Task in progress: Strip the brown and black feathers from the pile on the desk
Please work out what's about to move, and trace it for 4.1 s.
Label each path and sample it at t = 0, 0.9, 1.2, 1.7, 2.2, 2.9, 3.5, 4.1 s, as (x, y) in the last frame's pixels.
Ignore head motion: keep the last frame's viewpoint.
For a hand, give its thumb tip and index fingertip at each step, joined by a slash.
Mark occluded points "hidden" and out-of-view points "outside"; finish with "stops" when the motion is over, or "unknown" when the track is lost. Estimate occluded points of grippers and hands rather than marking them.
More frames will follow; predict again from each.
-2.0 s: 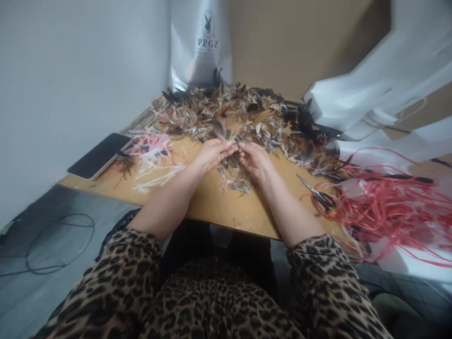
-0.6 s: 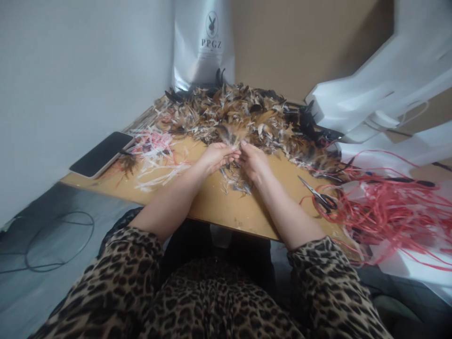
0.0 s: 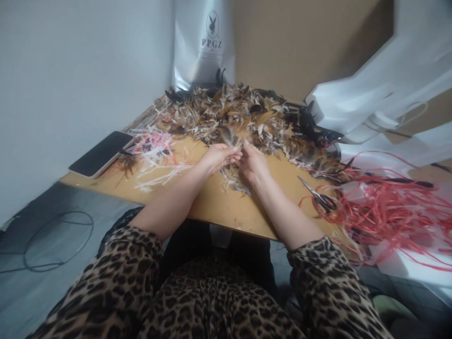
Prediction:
right hand: (243, 139)/(244, 148) (240, 144)/(241, 145) (240, 145)/(243, 145) (241, 149)/(244, 151) (238, 146)/(243, 153) stops

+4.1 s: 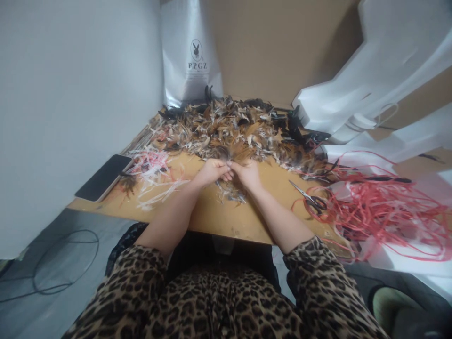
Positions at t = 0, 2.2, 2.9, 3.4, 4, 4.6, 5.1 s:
small bunch of brown feathers: (231, 153) (209, 151) (220, 141) (193, 129) (225, 146) (217, 139) (228, 155)
left hand: (234, 169)/(232, 174) (222, 158)/(220, 161) (219, 156)/(220, 156) (197, 146)/(201, 139) (227, 158)/(227, 161) (220, 153)/(221, 153) (229, 165)/(231, 167)
right hand: (228, 163)/(234, 170) (202, 164)/(206, 164) (236, 176)/(238, 175) (255, 171)/(247, 170) (244, 171)/(240, 157) (242, 164)/(242, 166) (238, 167)/(235, 168)

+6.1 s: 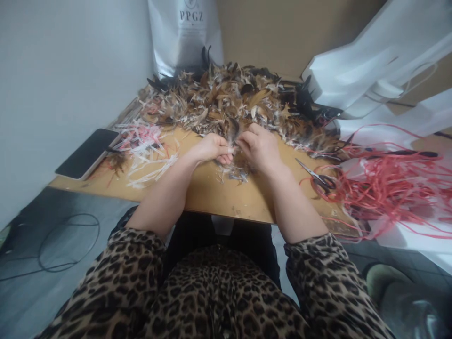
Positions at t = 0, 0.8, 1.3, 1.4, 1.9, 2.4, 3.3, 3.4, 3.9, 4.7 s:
small bunch of brown feathers: (235, 135) (236, 139) (233, 122) (232, 122) (233, 134) (239, 125) (231, 133) (232, 132) (230, 133) (232, 143)
left hand: (239, 152)/(232, 156) (240, 162)/(236, 166) (234, 132)/(232, 137) (233, 132)/(231, 137) (232, 151)/(232, 157) (237, 135)/(236, 141) (228, 131)/(229, 133) (227, 130)/(228, 131) (225, 126)/(227, 128) (235, 142)/(235, 145)
right hand: (240, 139)/(239, 143) (236, 145)/(239, 146) (235, 136)/(235, 139) (234, 138)/(234, 140) (236, 140)/(235, 146) (239, 133)/(241, 137) (232, 136)/(232, 140) (232, 136)/(233, 139) (229, 140)/(233, 127) (235, 140)/(229, 141)

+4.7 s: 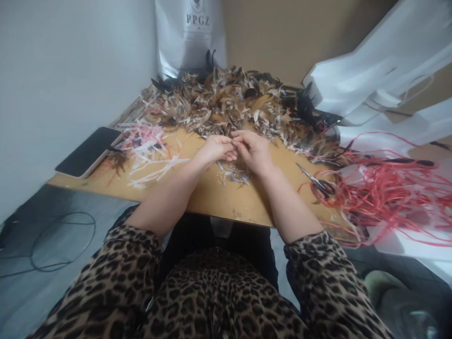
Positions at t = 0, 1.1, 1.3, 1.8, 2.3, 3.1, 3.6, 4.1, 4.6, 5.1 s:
small bunch of brown feathers: (235, 146) (243, 148) stops
left hand: (238, 145)/(238, 148) (238, 131)/(237, 137) (234, 129)/(234, 137) (235, 128)/(233, 138) (241, 138)/(238, 143) (242, 144)/(237, 145) (243, 146)/(239, 146) (241, 142)/(236, 141) (239, 140)/(234, 140) (242, 143)/(237, 143)
right hand: (238, 143)/(232, 144) (242, 136)/(242, 139) (243, 134)/(242, 137) (241, 135)/(241, 139) (241, 136)/(239, 142) (252, 130)/(249, 129) (242, 142)/(237, 138) (243, 140)/(242, 144) (244, 139)/(241, 135) (243, 141)/(241, 145)

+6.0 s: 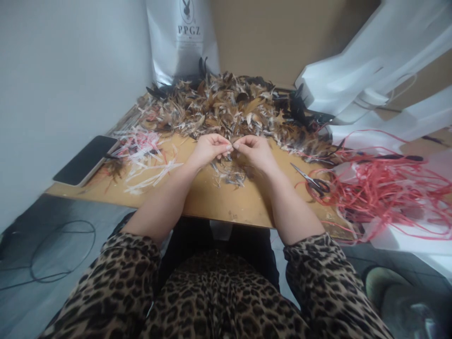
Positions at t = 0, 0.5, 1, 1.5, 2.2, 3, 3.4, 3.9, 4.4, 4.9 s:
small bunch of brown feathers: (237, 153) (234, 153) (235, 152) (235, 151) (234, 149) (237, 144) (239, 144) (234, 139) (237, 130) (239, 132)
right hand: (234, 145)/(235, 149) (233, 146)/(233, 147) (235, 146)/(230, 142) (235, 145)/(232, 141) (232, 144)/(230, 138) (244, 142)/(241, 141) (247, 141)/(241, 141) (240, 143)/(235, 141) (236, 137)/(238, 140) (237, 143)/(239, 146)

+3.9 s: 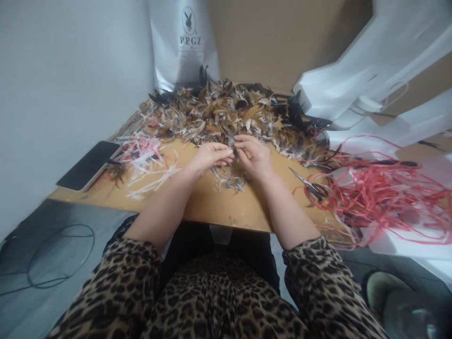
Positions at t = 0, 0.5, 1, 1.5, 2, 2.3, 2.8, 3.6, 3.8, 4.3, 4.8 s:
left hand: (233, 149)/(232, 152) (234, 149)/(232, 149) (237, 152)/(231, 150) (236, 156)/(234, 156) (236, 154)/(233, 156) (236, 154)/(232, 155) (235, 148)/(228, 152) (234, 147)/(229, 150) (233, 148)/(228, 150) (234, 147)/(224, 146) (235, 148)/(231, 149)
right hand: (239, 150)/(234, 147) (235, 144)/(237, 146) (237, 149)/(238, 152) (238, 150)/(240, 154) (238, 150)/(241, 152) (235, 149)/(238, 152) (232, 151)/(233, 152) (230, 148)/(234, 151) (231, 148)/(234, 151) (230, 151)/(231, 153) (229, 152)/(232, 158)

